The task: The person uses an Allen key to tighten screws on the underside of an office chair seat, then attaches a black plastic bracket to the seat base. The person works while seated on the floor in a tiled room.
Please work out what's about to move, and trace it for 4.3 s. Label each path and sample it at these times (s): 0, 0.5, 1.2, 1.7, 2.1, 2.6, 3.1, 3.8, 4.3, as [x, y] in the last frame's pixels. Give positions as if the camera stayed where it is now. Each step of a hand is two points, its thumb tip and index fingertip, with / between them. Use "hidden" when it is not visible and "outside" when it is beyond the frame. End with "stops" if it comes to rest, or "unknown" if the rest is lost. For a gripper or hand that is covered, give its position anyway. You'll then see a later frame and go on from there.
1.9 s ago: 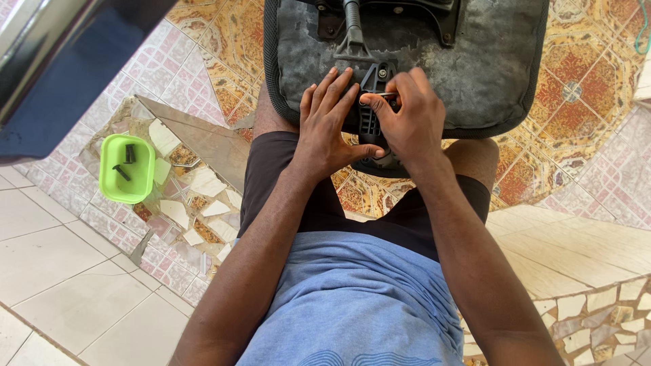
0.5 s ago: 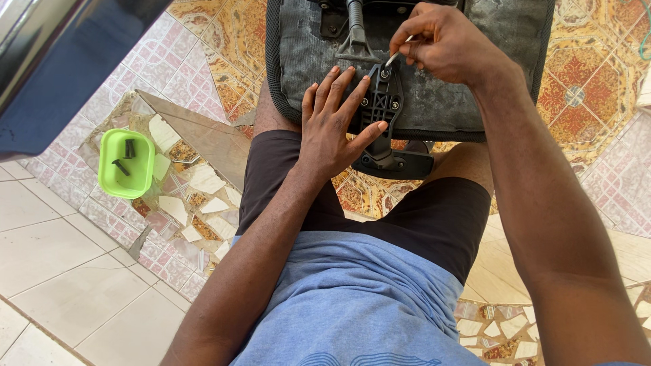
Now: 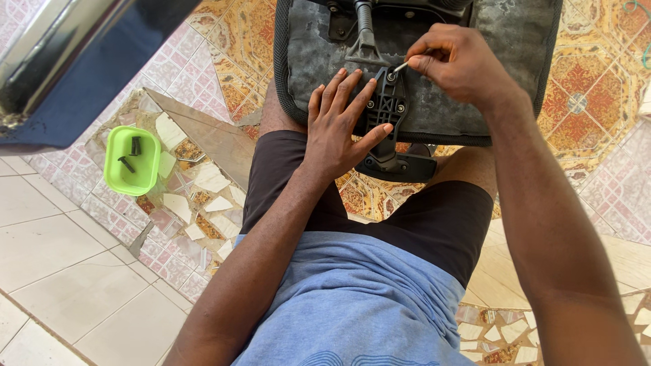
silver Allen key: [406, 64] [396, 85] [407, 71] [404, 68] [406, 76] [392, 88] [410, 74] [403, 66] [404, 80]
left hand: [388, 128]/[372, 83] [380, 122]/[373, 81] [392, 116]/[378, 76] [393, 115]/[381, 75] [393, 115]/[381, 76] [381, 106]/[378, 75] stops
right hand: [410, 62]/[410, 61] [391, 89]/[400, 78] [411, 71]/[411, 74] [407, 68]/[402, 67] [410, 77]/[411, 75] [388, 93]/[395, 100] [414, 75]/[412, 76] [408, 62]/[402, 63] [414, 82]/[414, 81]

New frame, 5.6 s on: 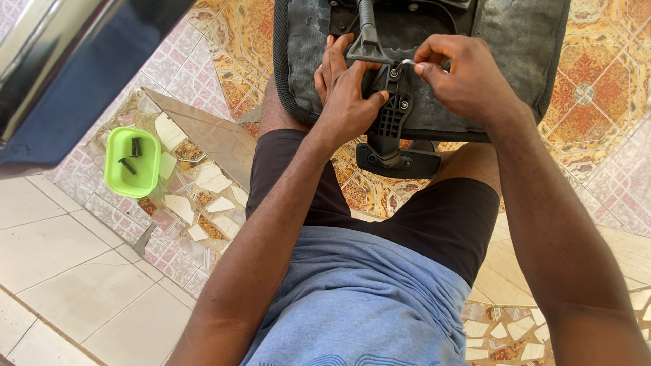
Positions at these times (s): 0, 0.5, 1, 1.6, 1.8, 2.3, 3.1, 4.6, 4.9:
silver Allen key: [414, 63] [416, 59] [409, 70] [394, 80] [399, 71] [415, 63] [413, 66] stops
right hand: [421, 65]/[420, 65] [415, 61]/[413, 59] [411, 76]/[415, 75] [389, 82]/[395, 98] [399, 76]/[402, 87] [414, 68]/[413, 64] [415, 67]/[416, 67] [417, 60]/[408, 63] [415, 63]/[412, 59]

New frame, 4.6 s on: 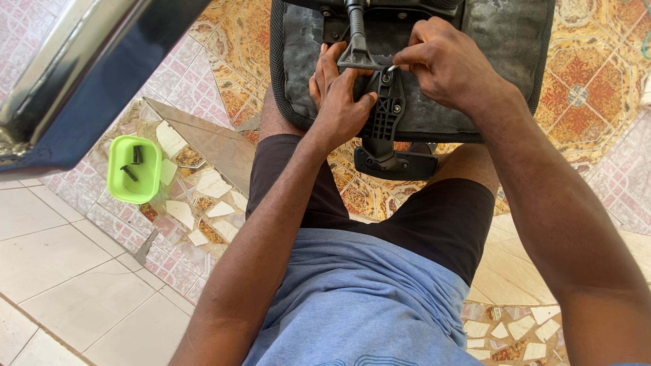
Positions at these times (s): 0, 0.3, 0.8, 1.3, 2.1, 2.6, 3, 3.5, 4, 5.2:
silver Allen key: [399, 66] [400, 70] [388, 77] [399, 67] [401, 61] [400, 67] [389, 77] [390, 68] [407, 66] hidden
right hand: [408, 64]/[399, 67] [406, 68]/[403, 63] [383, 76]/[386, 84] [398, 70]/[399, 75] [396, 68]/[392, 64] [401, 68]/[396, 66] [385, 77]/[395, 81] [389, 70]/[391, 76] [399, 71]/[397, 66] [377, 79]/[385, 90]

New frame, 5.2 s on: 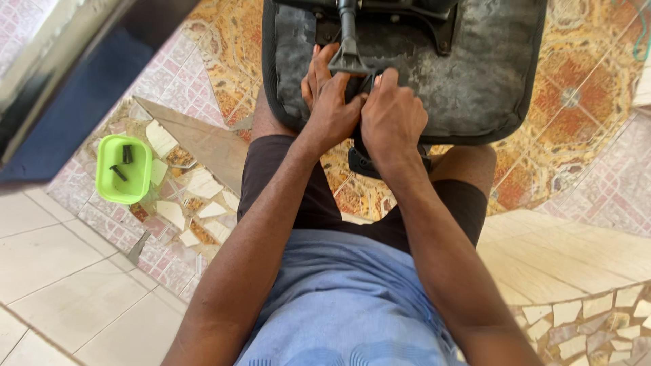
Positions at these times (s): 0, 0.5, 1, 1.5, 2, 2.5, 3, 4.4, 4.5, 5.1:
silver Allen key: hidden [387, 79] [386, 62] [399, 58] [395, 53] [390, 77] [386, 81] [391, 57] [392, 57] [394, 75]
right hand: [372, 76]/[381, 87] [387, 83]/[392, 87] [390, 69]/[391, 79] [396, 61]/[395, 61] [393, 58]/[389, 57] [392, 79]/[399, 90] [383, 84]/[387, 98] [403, 50]/[389, 56] [401, 52]/[390, 55] [399, 77]/[405, 86]

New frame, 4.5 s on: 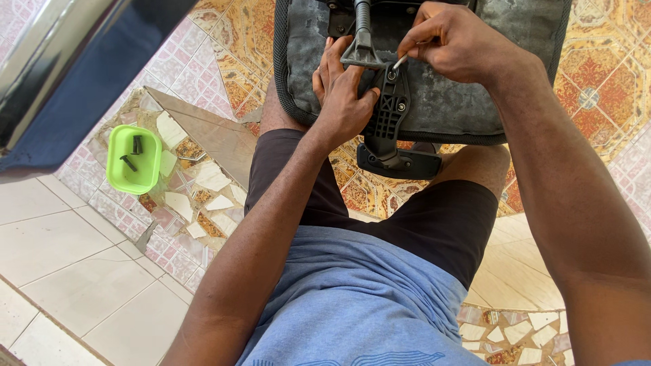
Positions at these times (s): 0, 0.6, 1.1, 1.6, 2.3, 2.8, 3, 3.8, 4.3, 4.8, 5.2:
silver Allen key: [403, 59] [405, 77] [398, 84] [408, 65] [399, 58] [398, 60] [396, 62] [403, 70] [397, 83] [409, 64] [408, 62]
right hand: [412, 54]/[402, 56] [409, 79]/[415, 88] [400, 85]/[403, 99] [413, 67]/[412, 72] [404, 54]/[398, 56] [408, 57]/[397, 58] [405, 56]/[393, 59] [407, 68]/[412, 77] [398, 86]/[402, 90] [412, 65]/[410, 69] [413, 60]/[407, 65]

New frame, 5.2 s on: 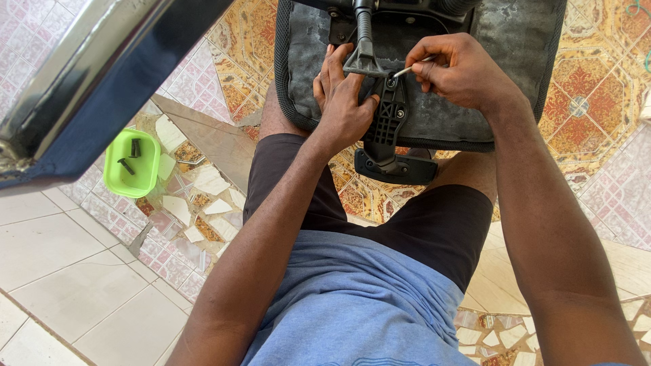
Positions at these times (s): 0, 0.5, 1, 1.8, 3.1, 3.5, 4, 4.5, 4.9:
silver Allen key: [410, 68] [399, 65] [399, 69] [399, 80] [411, 64] [408, 66] [405, 72] [403, 73] [400, 73]
right hand: [415, 66]/[409, 72] [409, 57]/[399, 63] [402, 69]/[397, 63] [398, 79]/[410, 96] [421, 63]/[407, 67] [413, 61]/[404, 65] [411, 81]/[407, 75] [410, 73]/[405, 73] [412, 73]/[404, 72]

